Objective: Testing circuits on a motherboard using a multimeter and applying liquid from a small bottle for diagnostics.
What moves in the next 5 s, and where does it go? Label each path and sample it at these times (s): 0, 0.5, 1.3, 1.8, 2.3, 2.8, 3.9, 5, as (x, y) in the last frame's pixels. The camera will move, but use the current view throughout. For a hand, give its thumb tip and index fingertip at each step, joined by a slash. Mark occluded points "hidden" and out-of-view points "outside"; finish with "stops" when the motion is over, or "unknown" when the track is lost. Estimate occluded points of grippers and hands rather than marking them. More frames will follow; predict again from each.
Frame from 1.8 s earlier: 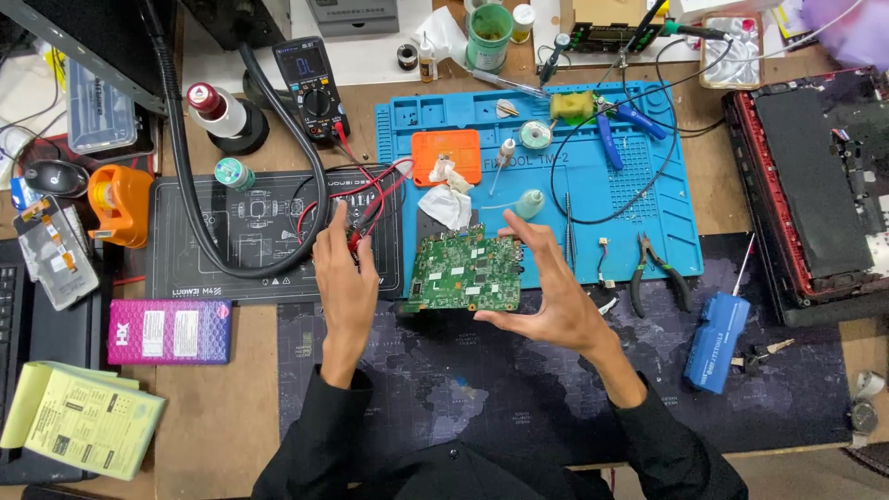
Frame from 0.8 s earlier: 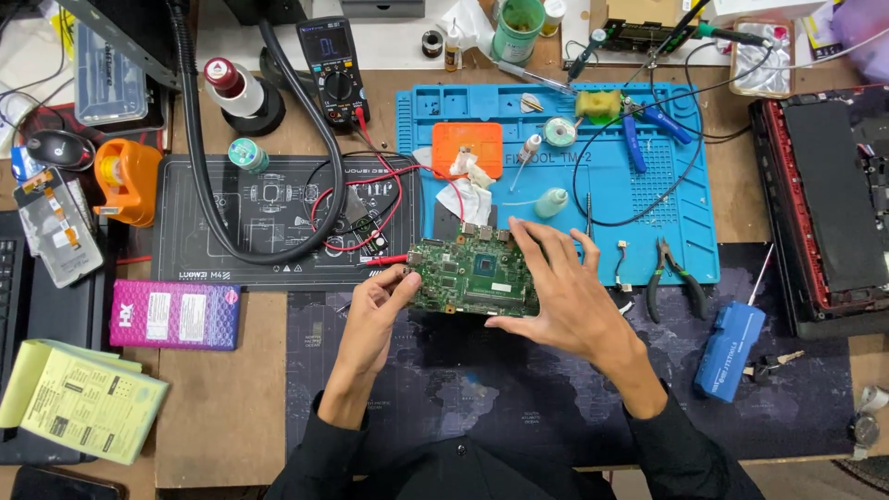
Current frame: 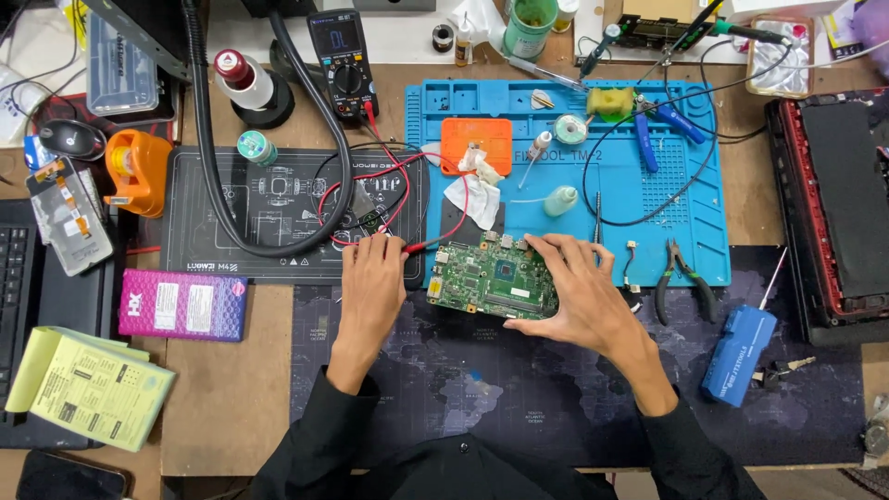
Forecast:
green motherboard: (493, 278) (443, 243) (452, 243) stops
red multimeter probe: (414, 247) (313, 191) (518, 230) (533, 208) (538, 211) (543, 209) (549, 206) (555, 209)
black multimeter probe: (354, 268) (349, 249) (376, 223) (440, 217) (465, 234) (469, 235) (489, 227) (497, 221)
left hand: (404, 255)/(401, 251) (331, 204)/(335, 189) (375, 207)/(392, 195) (443, 216)/(445, 212) (479, 238)/(474, 236) (481, 235)/(480, 233) (496, 233)/(502, 224) (499, 231)/(505, 221)
right hand: (510, 327)/(524, 238) (461, 284)/(465, 202) (525, 229)/(509, 231) (525, 219)/(519, 209) (515, 225)/(519, 216) stops

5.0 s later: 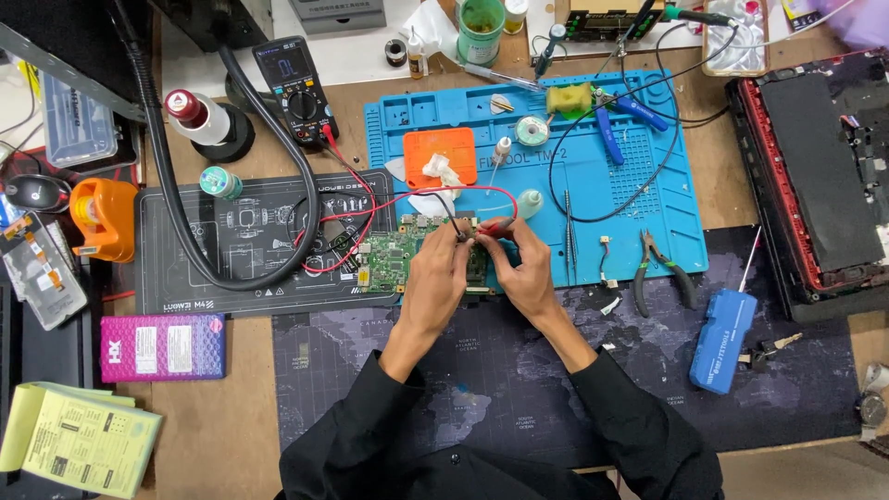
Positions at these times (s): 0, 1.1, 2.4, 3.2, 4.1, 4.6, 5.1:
red multimeter probe: (495, 228) (496, 230) (497, 229) (500, 227) (499, 227) (497, 228) (435, 211)
black multimeter probe: (460, 235) (447, 248) (446, 261) (447, 262) (451, 259) (436, 261) (355, 254)
left hand: (467, 242)/(472, 231) (461, 252)/(462, 239) (464, 255)/(463, 254) (467, 256)/(463, 254) (467, 257)/(466, 255) (458, 255)/(455, 253) (373, 252)/(364, 251)
right hand: (485, 232)/(482, 223) (481, 235)/(481, 227) (485, 232)/(484, 224) (486, 231)/(486, 225) (485, 231)/(485, 226) (482, 233)/(482, 226) (412, 225)/(419, 216)

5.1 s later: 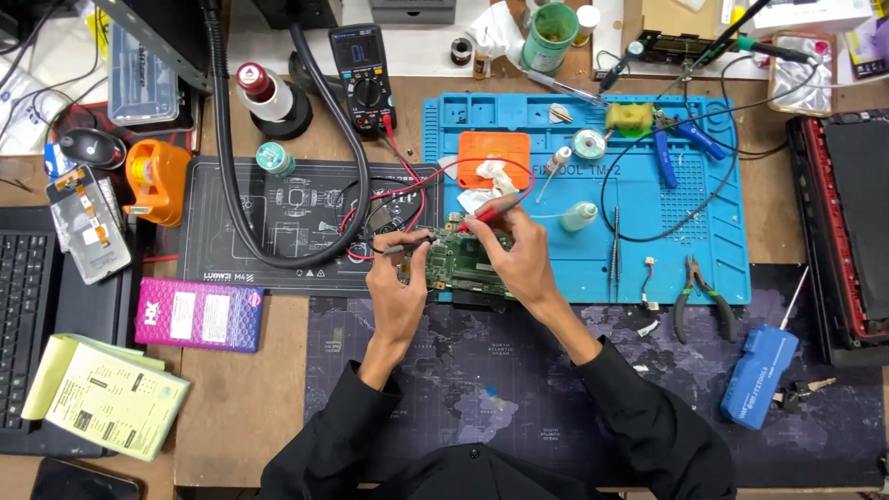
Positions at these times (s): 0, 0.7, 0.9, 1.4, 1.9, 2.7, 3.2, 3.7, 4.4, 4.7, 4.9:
red multimeter probe: (492, 212) (484, 211) (484, 211) (483, 215) (483, 214) (481, 214) (480, 215) stops
left hand: (425, 245)/(417, 244) (432, 249)/(423, 247) (431, 249)/(423, 248) (435, 250)/(429, 249) (437, 252)/(434, 249) (439, 252)/(433, 251) (422, 244)/(413, 244) (427, 239)/(420, 240) stops
right hand: (467, 223)/(475, 216) (466, 221)/(469, 217) (466, 221)/(468, 216) (466, 220)/(469, 216) (464, 220)/(468, 217) (464, 219)/(469, 217) (461, 220)/(464, 217) stops

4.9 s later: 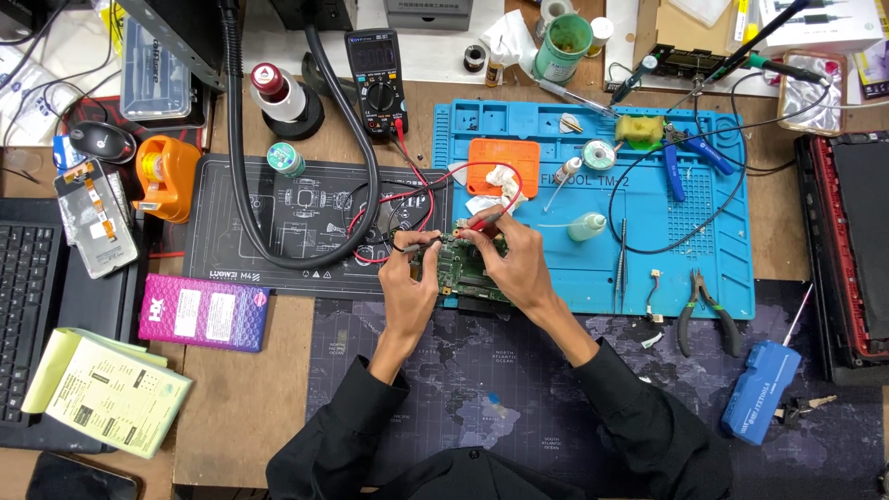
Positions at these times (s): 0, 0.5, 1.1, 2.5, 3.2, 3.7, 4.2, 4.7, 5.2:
red multimeter probe: (483, 222) (482, 221) (485, 221) (466, 232) (465, 231) (465, 232) (470, 245) (462, 252) (463, 251)
black multimeter probe: (418, 246) (418, 246) (388, 239) (397, 263) (398, 269) (398, 270) (389, 273) (390, 290) (392, 290)
left hand: (437, 244)/(432, 245) (437, 244)/(432, 244) (405, 239)/(398, 235) (417, 261)/(412, 258) (419, 264)/(414, 265) (421, 265)/(415, 266) (409, 271)/(407, 267) (411, 288)/(404, 287) (413, 286)/(407, 286)
right hand: (463, 229)/(467, 226) (463, 228)/(467, 225) (466, 228)/(470, 224) (447, 239)/(451, 235) (447, 237)/(451, 234) (447, 240)/(451, 236) (448, 251)/(453, 247) (445, 261)/(447, 255) (444, 262)/(447, 257)

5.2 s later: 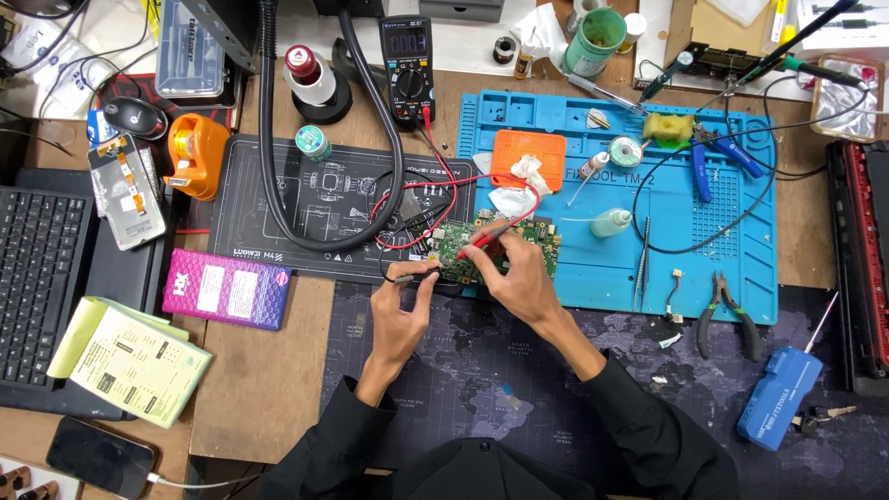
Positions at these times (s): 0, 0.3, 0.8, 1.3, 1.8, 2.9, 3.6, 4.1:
red multimeter probe: (486, 240) (510, 233) (540, 241) (576, 226) (574, 226) (569, 228) stops
black multimeter probe: (414, 275) (398, 261) (405, 234) stops
left hand: (435, 273)/(429, 271) (421, 260)/(415, 254) (423, 234)/(420, 231) (429, 237)/(423, 237) stops
right hand: (467, 250)/(469, 245) (493, 237)/(497, 231) (524, 247)/(524, 237) (566, 230)/(564, 221) (558, 231)/(559, 221) (555, 233)/(555, 226) stops

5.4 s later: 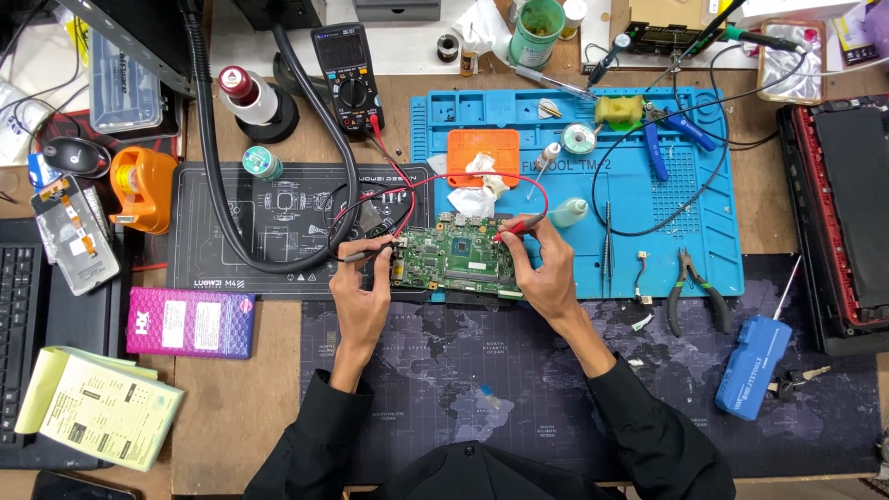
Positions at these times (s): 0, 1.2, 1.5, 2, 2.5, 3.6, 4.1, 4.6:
red multimeter probe: (521, 226) (526, 225) (526, 225) (524, 224) (429, 247) (357, 236) (364, 238) (365, 242)
black multimeter probe: (364, 254) (364, 254) (364, 253) (363, 254) (424, 261) (536, 219) stops
left hand: (389, 249)/(383, 251) (390, 249)/(383, 251) (389, 250)/(382, 250) (388, 249)/(382, 250) (440, 277)/(455, 268) (369, 237)/(363, 228) (369, 240)/(367, 233) (379, 242)/(377, 238)
right hand: (507, 233)/(506, 226) (511, 230)/(510, 223) (511, 230)/(510, 223) (510, 231)/(506, 220) (451, 289)/(440, 293) (519, 232)/(517, 221) stops

